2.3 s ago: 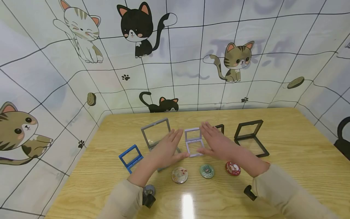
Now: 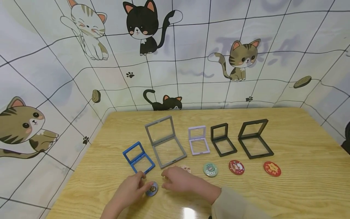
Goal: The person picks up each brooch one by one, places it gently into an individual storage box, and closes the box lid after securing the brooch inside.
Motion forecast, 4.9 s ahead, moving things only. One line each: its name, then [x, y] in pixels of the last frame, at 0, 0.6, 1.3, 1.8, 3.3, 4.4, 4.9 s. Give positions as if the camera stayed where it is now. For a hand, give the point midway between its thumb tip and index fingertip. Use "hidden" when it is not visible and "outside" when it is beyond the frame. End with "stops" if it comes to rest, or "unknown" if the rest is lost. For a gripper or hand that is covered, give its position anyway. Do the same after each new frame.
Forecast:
small blue round brooch: [152, 189] [152, 189] [152, 189] [150, 188] [143, 180] [140, 173] [142, 169]
left hand: [153, 181] [153, 186] [153, 191] [152, 192] [143, 179] [138, 173] [140, 169]
right hand: [164, 181] [163, 188] [159, 190] [157, 189] [149, 180] [146, 170] [148, 166]

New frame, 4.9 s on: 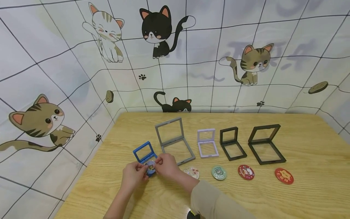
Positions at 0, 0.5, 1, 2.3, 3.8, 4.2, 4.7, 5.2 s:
left hand: [149, 168] [148, 166] [149, 166] [149, 166] [135, 151] [140, 157] [145, 163] [149, 166]
right hand: [156, 165] [156, 163] [157, 162] [156, 163] [165, 169] stops

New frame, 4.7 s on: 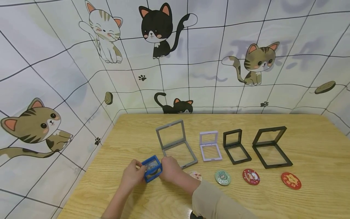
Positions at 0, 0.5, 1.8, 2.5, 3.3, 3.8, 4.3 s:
left hand: [145, 167] [150, 170] [151, 173] [151, 173] [155, 175] [183, 181] [192, 181]
right hand: [166, 174] [166, 174] [165, 174] [166, 173] [183, 172] [199, 174] [202, 182]

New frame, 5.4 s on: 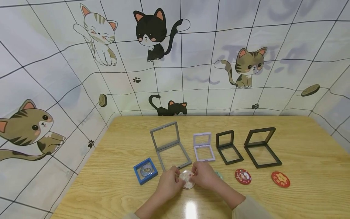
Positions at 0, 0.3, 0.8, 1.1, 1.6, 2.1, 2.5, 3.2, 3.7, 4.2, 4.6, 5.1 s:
cream patterned round brooch: [187, 179] [186, 178] [183, 173] [179, 167] [176, 160] [173, 156] stops
left hand: [185, 179] [183, 177] [179, 172] [176, 165] [173, 159] [170, 154] [170, 154] [171, 155] [170, 155] [170, 156] [170, 157] [164, 155]
right hand: [193, 178] [192, 177] [190, 171] [186, 167] [183, 160] [180, 156] [180, 155] [180, 157] [180, 157] [181, 158] [181, 158] [188, 159]

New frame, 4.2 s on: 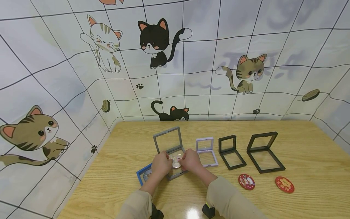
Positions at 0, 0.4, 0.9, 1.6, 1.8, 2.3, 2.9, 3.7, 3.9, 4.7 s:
large gray hinged box: [172, 151] [172, 151] [172, 151] [172, 153] [173, 153] [174, 155] [176, 160] stops
left hand: [173, 160] [173, 161] [167, 160] [158, 140] [159, 139] [163, 143] [167, 152] [173, 170] [174, 170] [174, 166]
right hand: [183, 162] [184, 163] [191, 164] [196, 171] stops

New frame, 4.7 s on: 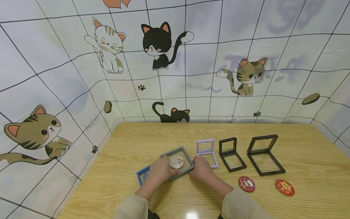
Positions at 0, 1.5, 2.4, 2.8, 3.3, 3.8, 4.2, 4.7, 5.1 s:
teal green round brooch: hidden hidden [219, 184] [218, 184] [217, 183] [215, 177] [212, 171] [210, 166] [209, 163]
left hand: [175, 167] [177, 173] [216, 186] [219, 188] [217, 182] [214, 176] [212, 169] [210, 164] [208, 161]
right hand: [195, 171] [196, 171] [224, 185] [224, 186] [223, 184] [221, 178] [219, 171] [217, 167] [215, 164]

